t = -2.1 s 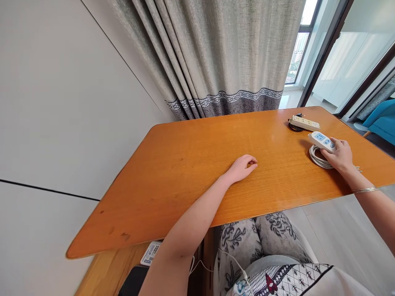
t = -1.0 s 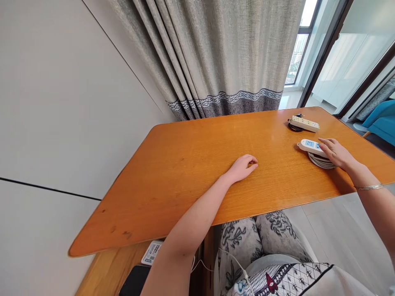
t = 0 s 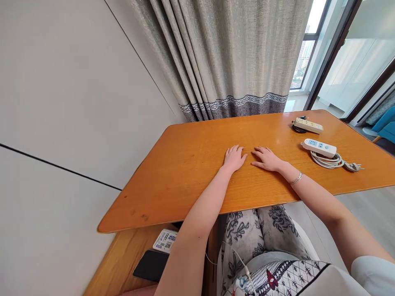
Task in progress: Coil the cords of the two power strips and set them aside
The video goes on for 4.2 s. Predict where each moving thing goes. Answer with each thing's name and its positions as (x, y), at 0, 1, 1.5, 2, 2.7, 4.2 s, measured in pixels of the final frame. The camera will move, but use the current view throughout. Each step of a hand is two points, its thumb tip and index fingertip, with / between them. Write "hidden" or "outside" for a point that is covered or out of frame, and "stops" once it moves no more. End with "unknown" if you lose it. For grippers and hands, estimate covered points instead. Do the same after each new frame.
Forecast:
white power strip with white cord: (320, 147) (320, 147) (320, 147) (320, 147) (295, 132) (360, 140)
left hand: (246, 154)/(244, 149) (241, 156)/(241, 153) (241, 156)/(242, 154) (241, 156)/(242, 154) (262, 157)/(267, 155) (175, 138)/(174, 133)
right hand: (250, 164)/(250, 152) (251, 164)/(251, 153) (251, 164)/(250, 153) (270, 157)/(267, 147) (289, 140)/(294, 139) (347, 140)/(364, 141)

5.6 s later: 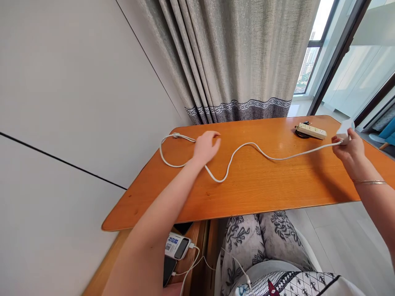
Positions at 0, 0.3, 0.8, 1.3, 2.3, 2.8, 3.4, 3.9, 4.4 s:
white power strip with white cord: (346, 131) (303, 132) (311, 141) (388, 132) (390, 129) (374, 133) (363, 143) (366, 144) (361, 144)
left hand: (220, 140)/(220, 137) (274, 165)/(274, 164) (273, 159)/(269, 166) (213, 142)/(215, 143) (161, 113)/(177, 126) (173, 95)/(181, 104) (189, 152)/(194, 152) (195, 153)/(200, 153) (225, 157)/(227, 155)
right hand: (346, 132)/(345, 131) (305, 128)/(300, 127) (298, 139)/(295, 136) (355, 123)/(362, 121) (372, 124)/(376, 121) (359, 136)/(360, 129) (344, 144)/(349, 142) (335, 145)/(342, 146) (312, 137)/(311, 128)

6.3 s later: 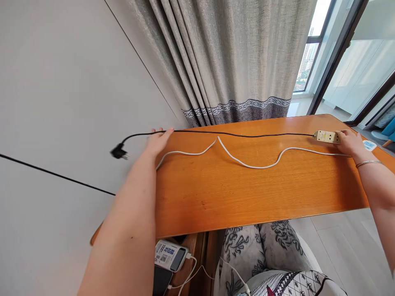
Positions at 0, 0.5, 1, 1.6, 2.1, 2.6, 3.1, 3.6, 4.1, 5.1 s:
white power strip with white cord: (368, 146) (368, 146) (368, 146) (355, 150) (357, 150) (359, 154) (308, 174) (303, 176) (286, 173) (292, 165)
cream power strip with black cord: (330, 137) (339, 138) (341, 137) (351, 137) (353, 137) (356, 140) (330, 145) (305, 150) (296, 153) (288, 153)
left hand: (170, 126)/(170, 133) (188, 141)/(193, 149) (235, 163)/(245, 157) (225, 162)/(226, 162) (227, 157)/(225, 157) (224, 136)/(223, 139) (267, 162)/(263, 143) (257, 158)/(264, 169) (250, 159)/(245, 159) (240, 149)/(235, 155)
right hand: (334, 142)/(333, 134) (348, 133)/(345, 133) (315, 144)/(310, 141) (309, 149)/(305, 142) (247, 168)/(244, 150) (260, 108)/(264, 115) (230, 52)/(236, 65) (257, 73)/(256, 75) (252, 68)/(249, 67) (287, 170)/(284, 161)

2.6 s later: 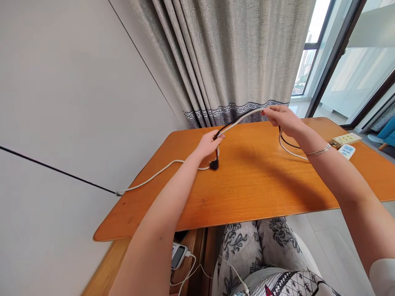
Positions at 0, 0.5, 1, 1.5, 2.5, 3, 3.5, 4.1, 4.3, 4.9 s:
white power strip with white cord: (346, 152) (302, 171) (298, 173) (282, 170) (289, 164) (294, 161) (314, 160) (334, 149) (335, 148) (322, 149)
cream power strip with black cord: (346, 140) (322, 145) (300, 149) (292, 152) (286, 153) (286, 152) (295, 147) (305, 140) (304, 140) (301, 140)
left hand: (225, 137)/(223, 139) (265, 161)/(262, 144) (256, 157)/(262, 168) (249, 159)/(244, 159) (239, 149)/(235, 155) (242, 150)/(236, 156) (199, 155)/(196, 159) (147, 166)/(145, 168) (144, 167)/(144, 167) (132, 137)/(138, 132)
right hand: (259, 111)/(262, 117) (232, 60)/(237, 72) (256, 79)/(255, 81) (251, 75)/(248, 74) (285, 170)/(282, 161) (242, 169)/(240, 158) (269, 156)/(268, 161) (303, 159)/(302, 159) (305, 159)/(304, 159) (269, 179)/(263, 153)

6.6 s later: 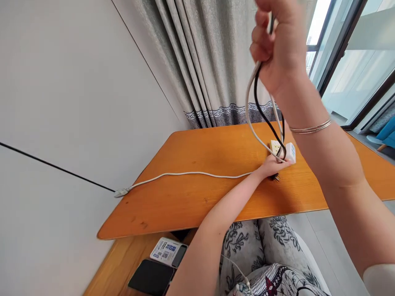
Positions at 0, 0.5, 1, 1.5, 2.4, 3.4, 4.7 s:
white power strip with white cord: (290, 153) (253, 159) (236, 167) (269, 144) (259, 162) (251, 166) (258, 164)
cream power strip with black cord: (276, 148) (248, 147) (237, 156) (259, 133) (265, 157) (257, 154) (269, 157)
left hand: (293, 164)/(289, 163) (240, 149)/(239, 153) (206, 131)/(210, 146) (239, 108)/(242, 126) (225, 120)/(251, 143) (247, 139)/(243, 142) (253, 145)/(253, 146)
right hand: outside (331, 44)/(332, 27) (288, 145)/(287, 143) (280, 144)/(281, 149) (239, 143)/(252, 150) (250, 138)/(248, 126) (253, 130)/(256, 114)

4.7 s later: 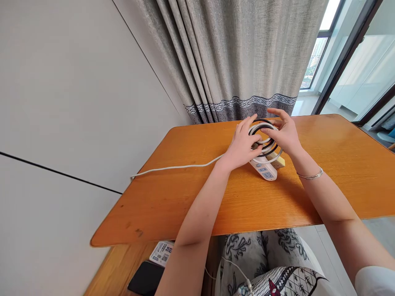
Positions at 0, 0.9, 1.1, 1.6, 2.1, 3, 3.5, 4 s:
white power strip with white cord: (265, 169) (266, 171) (266, 171) (264, 184) (274, 157) (274, 176) (277, 192) (264, 188)
cream power strip with black cord: (278, 162) (264, 155) (271, 160) (272, 167) (280, 136) (263, 168) (266, 173) (271, 172)
left hand: (260, 147)/(260, 148) (255, 125)/(250, 122) (260, 158)/(263, 121) (245, 138)/(266, 136) (251, 145)/(246, 145) (108, 92)/(136, 106) (246, 102)/(246, 122) (247, 121)/(251, 117)
right hand: (260, 130)/(264, 110) (260, 126)/(257, 128) (267, 117)/(262, 125) (279, 131)/(272, 136) (327, 97)/(313, 107) (266, 130)/(265, 139) (280, 118)/(267, 129) (274, 120)/(273, 135)

